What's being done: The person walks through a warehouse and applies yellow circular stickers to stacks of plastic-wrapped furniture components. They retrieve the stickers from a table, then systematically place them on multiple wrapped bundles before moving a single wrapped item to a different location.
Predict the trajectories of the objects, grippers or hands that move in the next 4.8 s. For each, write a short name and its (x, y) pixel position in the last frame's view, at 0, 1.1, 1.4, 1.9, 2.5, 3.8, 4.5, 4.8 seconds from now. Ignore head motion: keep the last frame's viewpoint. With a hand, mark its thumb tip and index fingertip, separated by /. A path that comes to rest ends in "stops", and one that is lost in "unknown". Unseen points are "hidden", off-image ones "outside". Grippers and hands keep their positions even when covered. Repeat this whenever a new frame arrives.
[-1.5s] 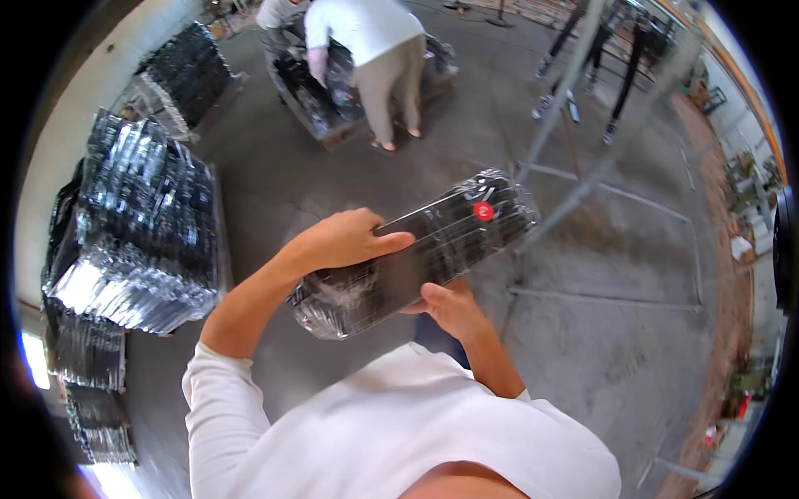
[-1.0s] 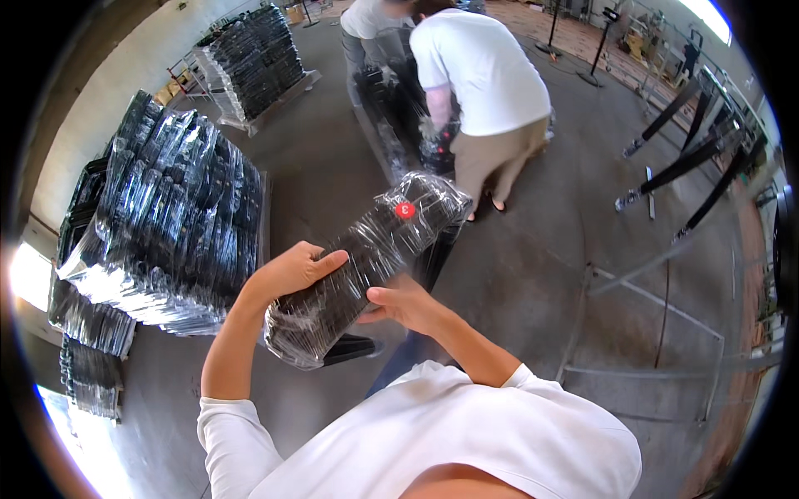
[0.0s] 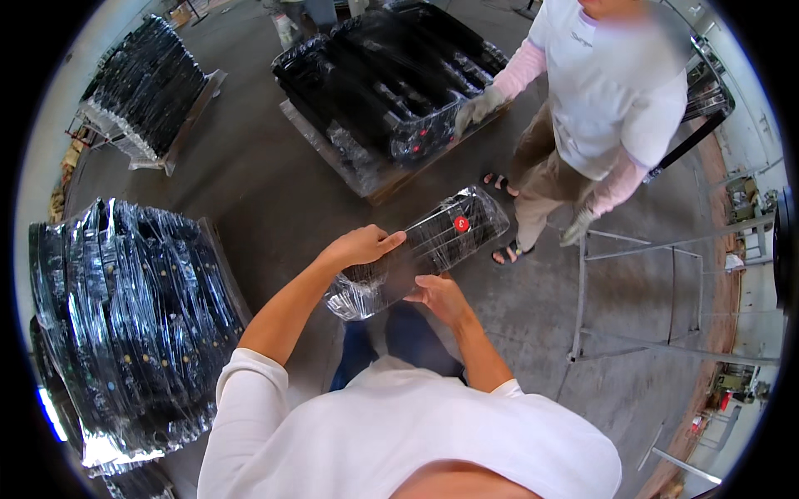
plastic-wrapped black bundle with red sticker: (418, 253) (407, 161) (407, 161) hidden hidden hidden hidden hidden
left hand: (405, 237)/(386, 250) (305, 260)/(313, 253) (189, 456)/(185, 455) unknown
right hand: (419, 279)/(411, 260) (447, 180)/(437, 161) (192, 407)/(172, 388) unknown

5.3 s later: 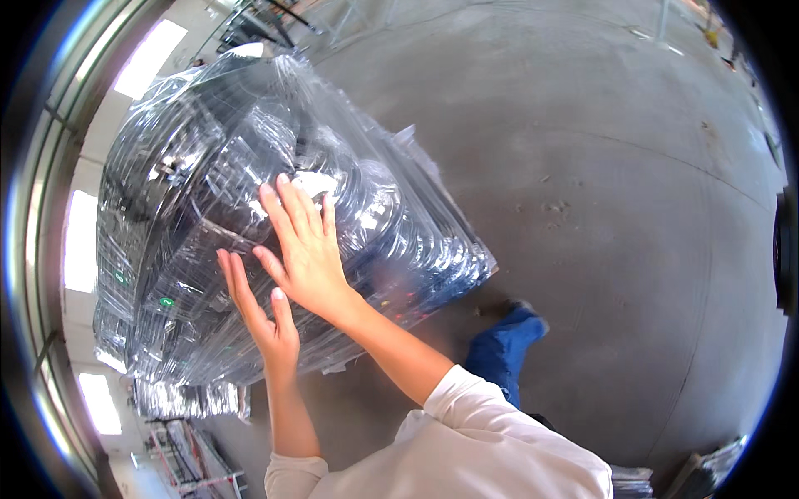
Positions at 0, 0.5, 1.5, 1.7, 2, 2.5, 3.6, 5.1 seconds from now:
left hand: (275, 288)/(235, 254) (291, 288)/(248, 279) (220, 442)/(209, 435) (199, 423)/(190, 417) (169, 405)/(162, 399) (144, 384)/(138, 374) (145, 393)/(134, 387) outside
right hand: (261, 252)/(268, 189) (288, 277)/(266, 239) (162, 439)/(159, 441) (156, 412)/(149, 412) (158, 384)/(143, 380) (157, 378)/(147, 373) (153, 389)/(143, 379) outside

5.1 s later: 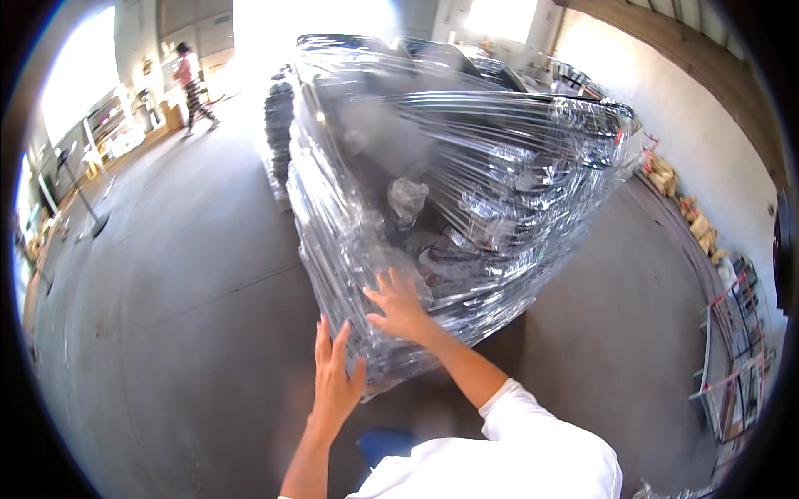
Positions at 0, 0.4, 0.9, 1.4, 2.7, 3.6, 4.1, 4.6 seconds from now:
left hand: (361, 361)/(348, 326) (356, 184)/(365, 147) (299, 214)/(313, 190) (257, 163)/(266, 142) (178, 250)/(166, 249) outside unknown
right hand: (372, 311)/(370, 283) (445, 98)/(462, 68) (451, 126)/(469, 115) (283, 113)/(293, 97) (142, 120)/(135, 114) unknown

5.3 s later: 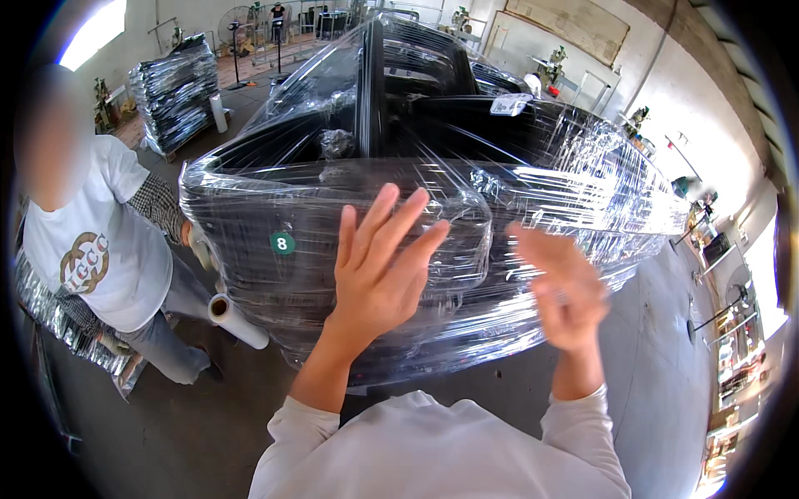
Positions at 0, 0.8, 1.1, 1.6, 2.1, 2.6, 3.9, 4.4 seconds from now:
small white handwritten label: (509, 105) (497, 83) (495, 80) (506, 80) (523, 87) (538, 79) (498, 35) (168, 142)
left hand: (417, 252)/(440, 227) (525, 342)/(549, 338) (560, 276)/(579, 274) (588, 208)/(631, 215) (502, 206)/(565, 205) (418, 345)/(455, 343) (385, 388)/(415, 385) (194, 286)/(172, 241)
right hand: (522, 280)/(517, 248) (494, 60)/(490, 53) (493, 60)/(488, 54) (500, 59)/(495, 53) (514, 65)/(511, 59) (518, 64)/(524, 66) (503, 13)/outside (174, 106)/(180, 52)

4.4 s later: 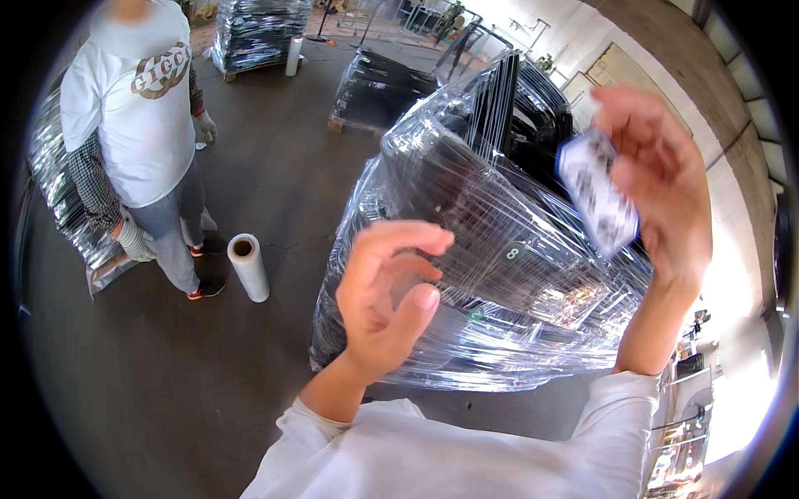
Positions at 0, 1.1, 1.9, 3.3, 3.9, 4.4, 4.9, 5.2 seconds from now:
small white handwritten label: (597, 193) (395, 101) (428, 110) (366, 42) hidden hidden hidden hidden
left hand: (436, 293)/(427, 232) (409, 99)/(420, 103) (441, 126)/(445, 109) (330, 212)/(364, 238) (437, 447)/(454, 469) (514, 496)/outside outside outside
right hand: (609, 166)/(589, 86) (316, 165)/(343, 126) (324, 148)/(338, 118) (214, 179)/(213, 135) outside outside outside outside

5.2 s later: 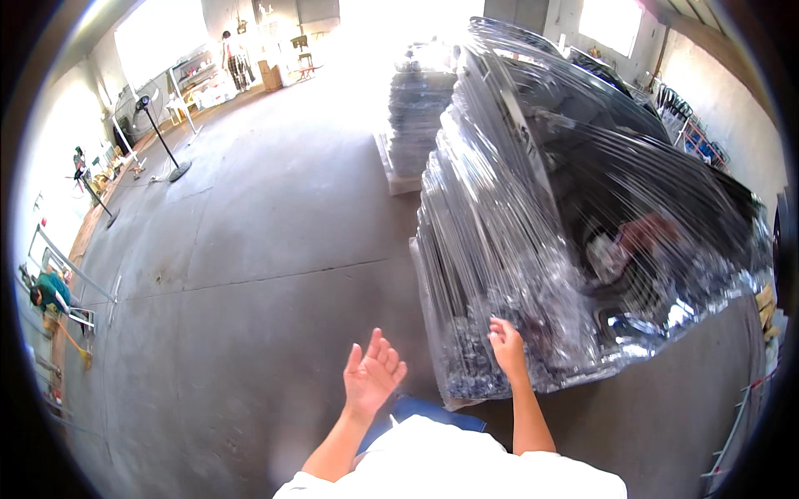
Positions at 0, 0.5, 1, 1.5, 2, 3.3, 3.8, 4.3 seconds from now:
left hand: (353, 345)/(374, 329) (279, 223)/(287, 210) (337, 124)/(347, 117) (336, 97)/(343, 91) (337, 72)/(343, 68) (360, 50)/(364, 48) (368, 27)/(367, 25) (348, 13)/(348, 10)
right hand: (491, 334)/(491, 320) (360, 216)/(355, 209) (387, 142)/(386, 138) (377, 93)/(381, 86) (380, 83)/(390, 77) (383, 67)/(390, 64) (385, 57)/(387, 60) (385, 65)/(388, 67)

